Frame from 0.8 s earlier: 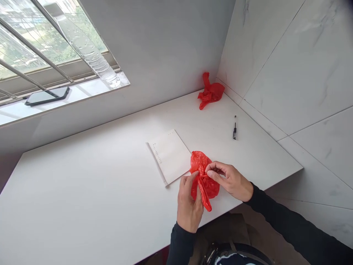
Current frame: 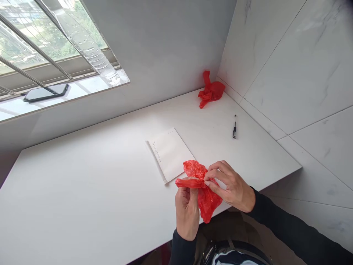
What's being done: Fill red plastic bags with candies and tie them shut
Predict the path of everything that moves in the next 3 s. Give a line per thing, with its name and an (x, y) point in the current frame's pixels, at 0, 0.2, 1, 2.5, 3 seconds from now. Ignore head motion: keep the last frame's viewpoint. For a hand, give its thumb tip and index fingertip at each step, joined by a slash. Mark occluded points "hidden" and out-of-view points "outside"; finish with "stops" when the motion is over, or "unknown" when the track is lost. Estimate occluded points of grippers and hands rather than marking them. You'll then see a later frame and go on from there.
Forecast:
red plastic bag of candies: (202, 189) (202, 192) (208, 190) (197, 201) (197, 202)
left hand: (196, 181)/(201, 181) (196, 182)/(199, 182) (199, 191)/(196, 171) (174, 205)/(174, 200) (170, 216)/(169, 220)
right hand: (210, 181)/(205, 181) (209, 185)/(203, 185) (227, 172)/(226, 174) (222, 175)/(225, 174) (210, 205)/(203, 201)

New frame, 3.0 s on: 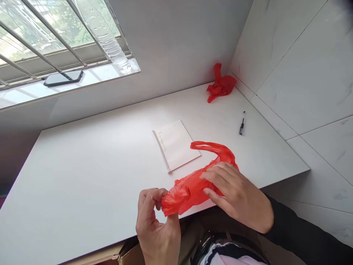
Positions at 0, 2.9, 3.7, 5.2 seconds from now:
red plastic bag of candies: (199, 184) (204, 192) (214, 200) (221, 216)
left hand: (172, 195)/(171, 199) (184, 197)/(175, 180) (184, 224)/(189, 221) unknown
right hand: (211, 191)/(204, 186) (218, 187)/(212, 186) (232, 186)/(227, 181) (281, 174)/(285, 190)

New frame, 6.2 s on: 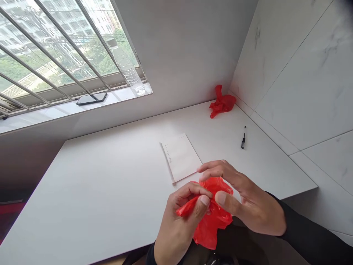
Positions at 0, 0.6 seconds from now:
left hand: (206, 193)/(210, 201) (189, 199)/(190, 175)
right hand: (214, 195)/(203, 188) (201, 189)/(200, 189)

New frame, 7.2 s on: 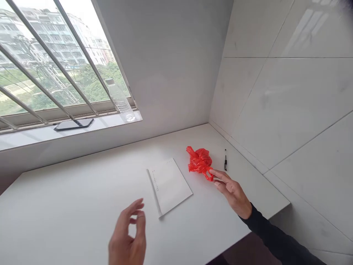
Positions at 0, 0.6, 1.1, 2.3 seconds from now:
red plastic bag of candies: (200, 161) (204, 202) (204, 208) (194, 214)
left hand: (147, 212)/(143, 206) (194, 219)/(201, 213) (200, 220)/(201, 211) (167, 233)/(157, 217)
right hand: (218, 184)/(210, 173) (215, 202)/(208, 193) (214, 210)/(211, 208) (218, 195)/(223, 208)

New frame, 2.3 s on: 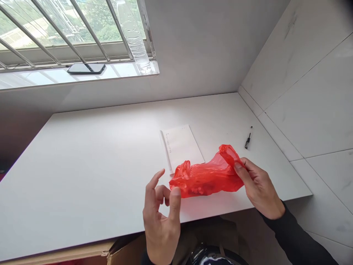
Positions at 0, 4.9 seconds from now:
red plastic bag of candies: (205, 177) (200, 197)
left hand: (176, 187)/(166, 172) (178, 193)/(171, 181)
right hand: (236, 165)/(237, 178) (196, 180)/(193, 181)

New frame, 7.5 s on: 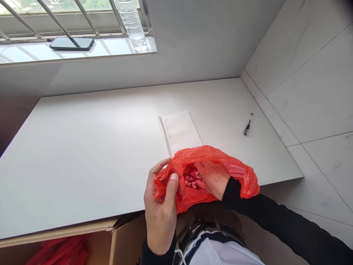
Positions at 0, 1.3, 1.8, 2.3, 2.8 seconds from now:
red plastic bag of candies: (201, 177) (200, 178) (201, 178) (202, 179) (212, 181)
left hand: (176, 172)/(169, 163) (179, 175)/(172, 165) (178, 178)/(173, 166) (182, 183)/(171, 167) (164, 200)/(171, 186)

